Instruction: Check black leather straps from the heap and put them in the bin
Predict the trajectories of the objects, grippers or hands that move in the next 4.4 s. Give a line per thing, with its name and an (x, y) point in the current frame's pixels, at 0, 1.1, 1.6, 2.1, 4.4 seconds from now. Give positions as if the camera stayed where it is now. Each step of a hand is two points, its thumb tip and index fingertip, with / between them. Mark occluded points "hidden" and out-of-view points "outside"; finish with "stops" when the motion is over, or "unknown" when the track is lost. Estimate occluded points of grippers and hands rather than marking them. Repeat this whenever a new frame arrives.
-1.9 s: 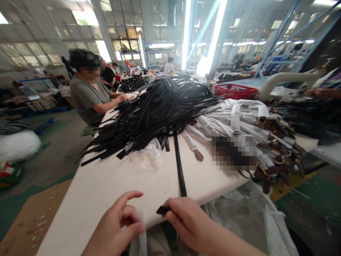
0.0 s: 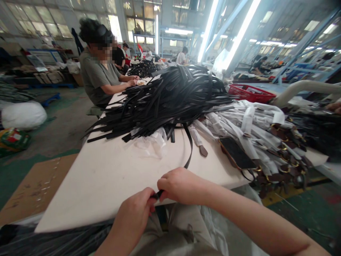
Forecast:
black leather strap: (188, 162) (135, 193) (126, 180) (122, 202) hidden
translucent plastic sleeve: (153, 201) (105, 220) outside (99, 225) hidden
left hand: (147, 199)/(150, 210) (112, 210)/(120, 212) (113, 202)/(118, 211) (110, 209)/(116, 215) (187, 191)/(188, 171)
right hand: (163, 196)/(170, 188) (150, 185)/(159, 186) (139, 187)/(149, 187) (129, 198)/(136, 201) (190, 195)/(188, 185)

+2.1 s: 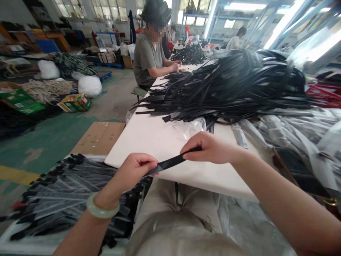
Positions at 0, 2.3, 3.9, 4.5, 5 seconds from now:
black leather strap: hidden hidden (254, 72) (244, 137) (261, 137)
translucent plastic sleeve: hidden (224, 176) hidden hidden (188, 164)
left hand: (160, 164)/(161, 171) (225, 180)/(230, 164) unknown
right hand: (180, 161)/(182, 167) (226, 185)/(225, 176) (236, 88)/(233, 93) (219, 147)/(216, 152) (222, 152)/(222, 164)

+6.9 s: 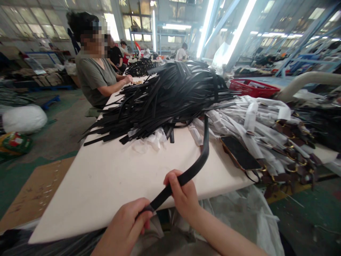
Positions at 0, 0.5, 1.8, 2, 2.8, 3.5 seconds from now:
black leather strap: (188, 176) (161, 189) (50, 227) (56, 249) (126, 197) (118, 204)
translucent plastic sleeve: (149, 210) (141, 212) outside outside (112, 224) outside
left hand: (151, 209)/(148, 228) (143, 213)/(142, 229) outside outside (115, 226)/(118, 215) (93, 236)/(90, 241)
right hand: (171, 175)/(166, 189) (168, 168)/(164, 176) (80, 174)/(74, 193) (58, 210)/(58, 229) (138, 168)/(136, 177) (88, 227)/(80, 229)

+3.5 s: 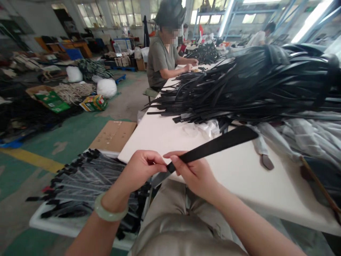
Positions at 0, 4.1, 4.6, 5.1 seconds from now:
black leather strap: hidden hidden (241, 112) (251, 156)
translucent plastic sleeve: hidden (222, 128) (212, 145) (201, 164)
right hand: (174, 158)/(164, 158) (221, 131)/(223, 139) (241, 110)/(238, 111) (235, 172)/(235, 181)

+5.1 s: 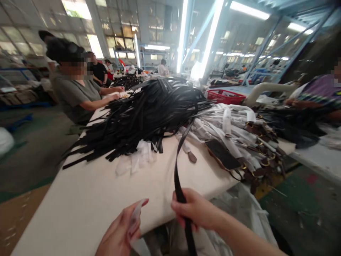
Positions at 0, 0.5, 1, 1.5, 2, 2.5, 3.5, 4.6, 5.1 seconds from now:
black leather strap: (176, 171) (207, 157) (165, 166) (165, 170) (194, 159) (197, 162) (209, 177) (176, 186) (167, 190)
translucent plastic sleeve: (135, 217) (134, 240) (143, 215) (137, 225) (137, 236) (138, 230) (143, 223) (149, 235) (143, 231)
left hand: (130, 205)/(142, 203) (123, 213)/(137, 219) (134, 213)/(144, 221) (138, 213)/(138, 212) (139, 220)/(128, 238) (143, 227)/(129, 244) (149, 225)/(134, 234) (157, 217)/(155, 232) (149, 211)/(148, 231)
right hand: (169, 200)/(175, 205) (175, 191)/(184, 195) (141, 219)/(143, 221) (145, 231)/(150, 232) (172, 184)/(175, 188) (166, 191)/(166, 194) (169, 203)/(168, 203) (175, 163)/(169, 175) (176, 163)/(166, 175)

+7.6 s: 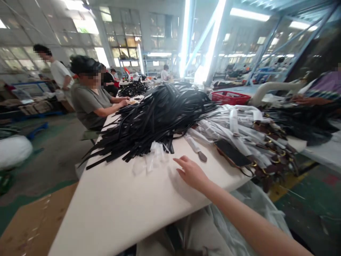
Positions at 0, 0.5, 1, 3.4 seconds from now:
translucent plastic sleeve: hidden (180, 180) (213, 202) (153, 218)
right hand: (178, 168)/(173, 161) (196, 204)/(200, 209) (241, 202)/(237, 213) (175, 155)/(180, 158)

